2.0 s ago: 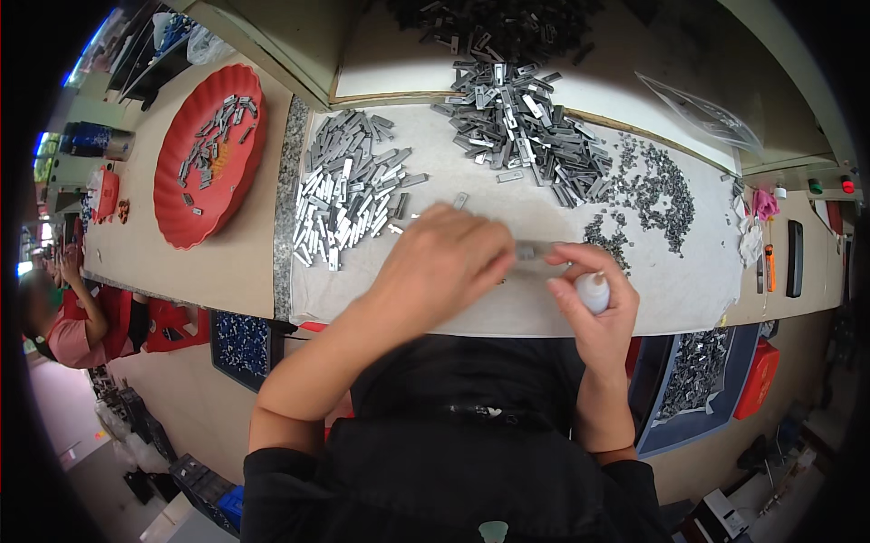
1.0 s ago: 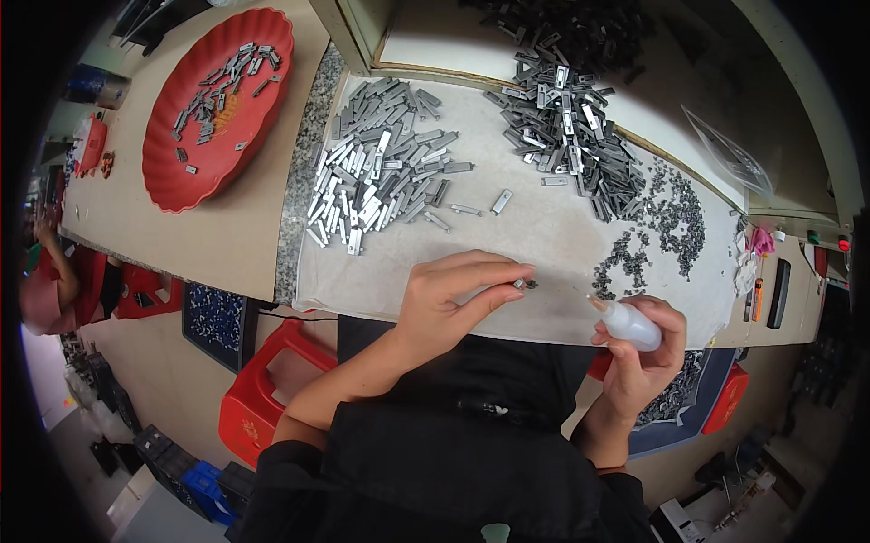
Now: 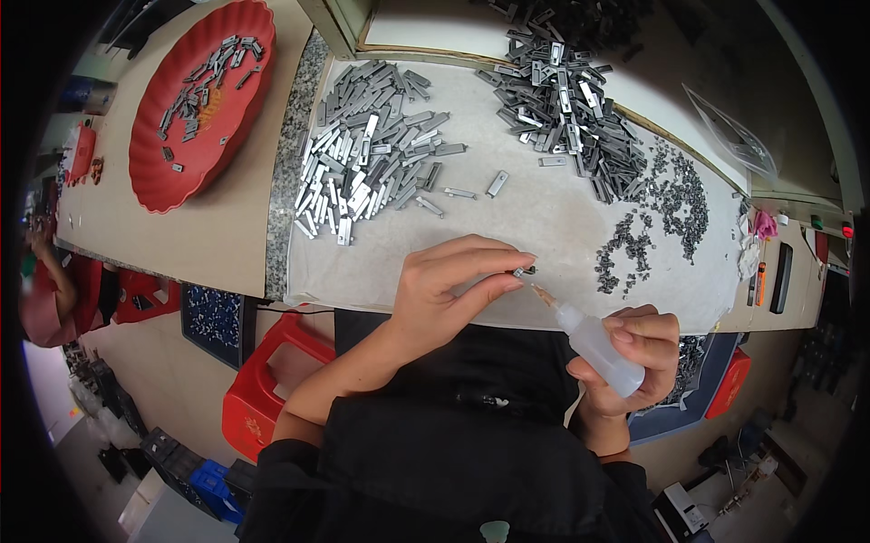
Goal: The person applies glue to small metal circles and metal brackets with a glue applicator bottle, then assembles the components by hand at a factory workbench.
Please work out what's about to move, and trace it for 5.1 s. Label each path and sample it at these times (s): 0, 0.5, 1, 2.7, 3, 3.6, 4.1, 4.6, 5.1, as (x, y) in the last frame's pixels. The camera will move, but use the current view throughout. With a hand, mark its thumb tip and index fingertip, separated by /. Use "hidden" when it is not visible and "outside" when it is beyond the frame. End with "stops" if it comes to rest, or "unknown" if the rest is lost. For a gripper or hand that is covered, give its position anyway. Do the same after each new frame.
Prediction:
translucent glue applicator bottle: (604, 350) (597, 350) (599, 344) (656, 213) (655, 212) (595, 279) (575, 284) (572, 283) (557, 280)

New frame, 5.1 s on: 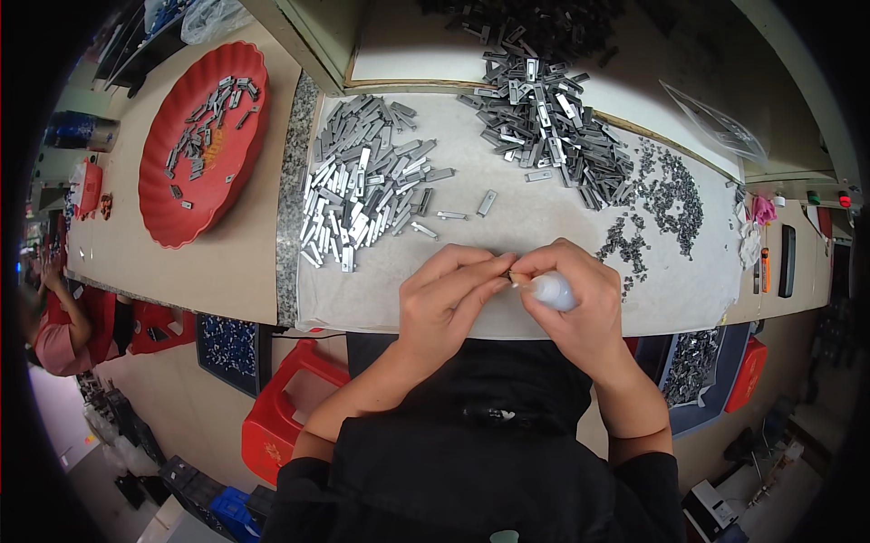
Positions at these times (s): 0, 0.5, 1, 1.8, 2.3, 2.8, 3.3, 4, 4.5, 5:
translucent glue applicator bottle: (552, 291) (567, 285) (562, 281) (565, 280) (566, 279) (557, 285) (624, 283) (620, 288) (622, 338) (587, 342)
small metal bracket: (487, 202) (487, 202) (487, 202) (487, 202) (487, 202) (487, 202) (487, 202) (506, 228) (505, 267) (509, 270)
left hand: (494, 283)/(502, 263) (496, 287)/(500, 270) (491, 287)/(496, 273) (503, 286)/(506, 270) (492, 279)/(495, 261) (491, 281)/(499, 263) (439, 219)/(457, 203) (492, 242)/(512, 220) (496, 279)/(501, 254) (495, 283)/(506, 261)
right hand: (522, 286)/(529, 271) (519, 284)/(518, 277) (514, 281)/(515, 283) (521, 280)/(530, 273) (517, 276)/(520, 267) (509, 279)/(516, 269) (582, 274)/(590, 263) (612, 306)/(623, 269) (585, 364)/(642, 323) (549, 360)/(605, 333)

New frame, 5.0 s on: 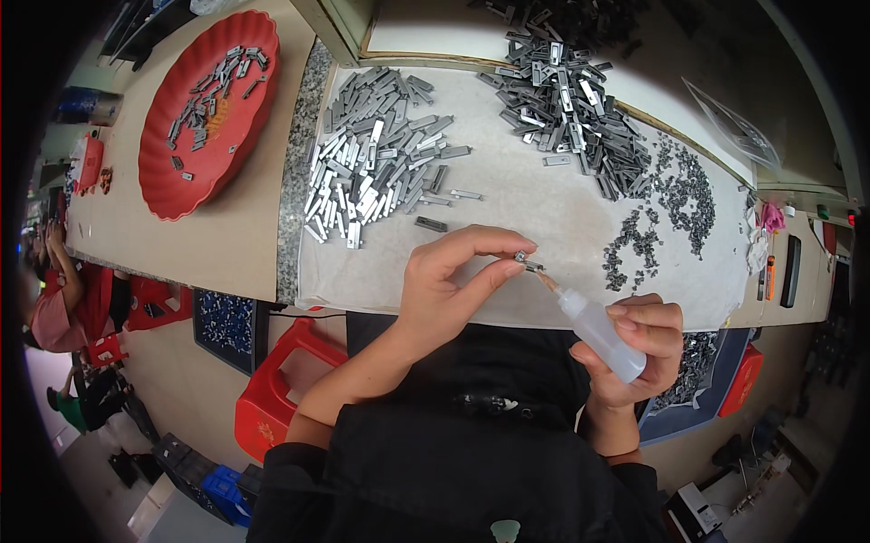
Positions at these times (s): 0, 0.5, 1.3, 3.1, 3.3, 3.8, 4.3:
translucent glue applicator bottle: (600, 334) (641, 326) (675, 214) hidden (587, 281) (568, 264) (584, 258)
small metal bracket: (521, 255) (505, 258) (494, 253) (534, 265) (534, 265) (524, 253) (524, 258)
left hand: (506, 267)/(519, 246) (497, 267)/(507, 244) (492, 265)/(499, 241) (520, 275)/(531, 252) (519, 273)/(530, 250) (509, 258)/(516, 241) (508, 259)/(515, 243)
right hand: (559, 351)/(619, 327) (603, 345)/(660, 321) (667, 217)/(672, 202) unknown

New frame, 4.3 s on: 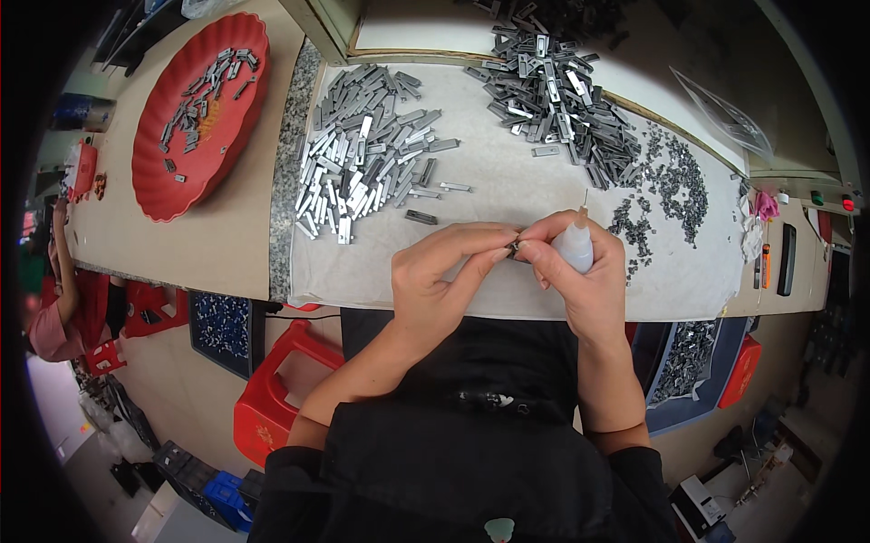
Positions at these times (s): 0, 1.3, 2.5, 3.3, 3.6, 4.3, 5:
translucent glue applicator bottle: (575, 246) (627, 277) (590, 273) (730, 268) (752, 267) (637, 298) (612, 283)
small metal bracket: hidden (517, 256) (539, 287) (455, 209) (455, 180) stops
small metal bracket: (514, 247) hidden (447, 204) stops
small metal bracket: (455, 187) (455, 187) (455, 187) (455, 187) (488, 211) (559, 267) (518, 242)
left hand: (498, 249)/(504, 233) (507, 267)/(513, 248) unknown
right hand: (525, 247)/(526, 242) (586, 271)/(594, 265) (551, 279)/(550, 281) (714, 255)/(714, 255) (740, 249)/(741, 254) (601, 288)/(611, 272) (595, 296)/(610, 257)

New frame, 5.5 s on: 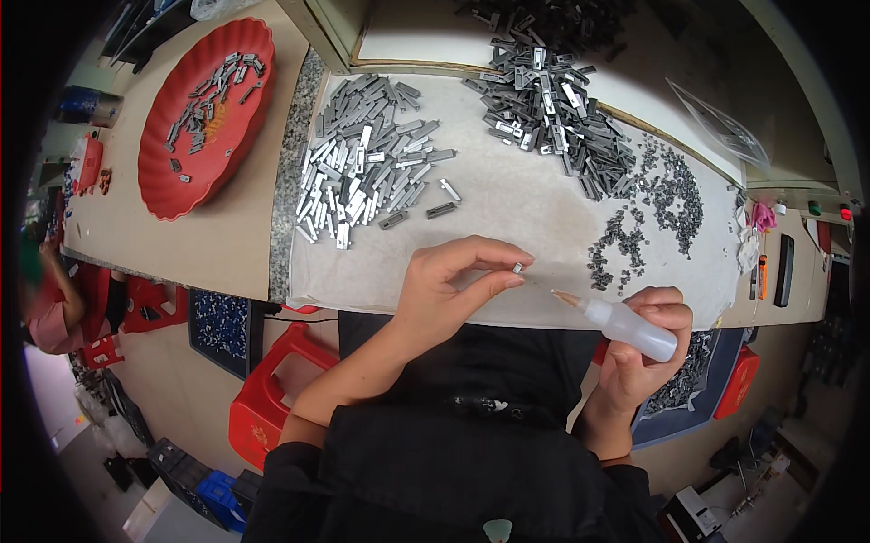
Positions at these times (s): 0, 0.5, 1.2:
translucent glue applicator bottle: (629, 327) (599, 339) (602, 338)
right hand: (603, 350)/(648, 313) (559, 358)/(617, 331) (561, 355)/(620, 329)

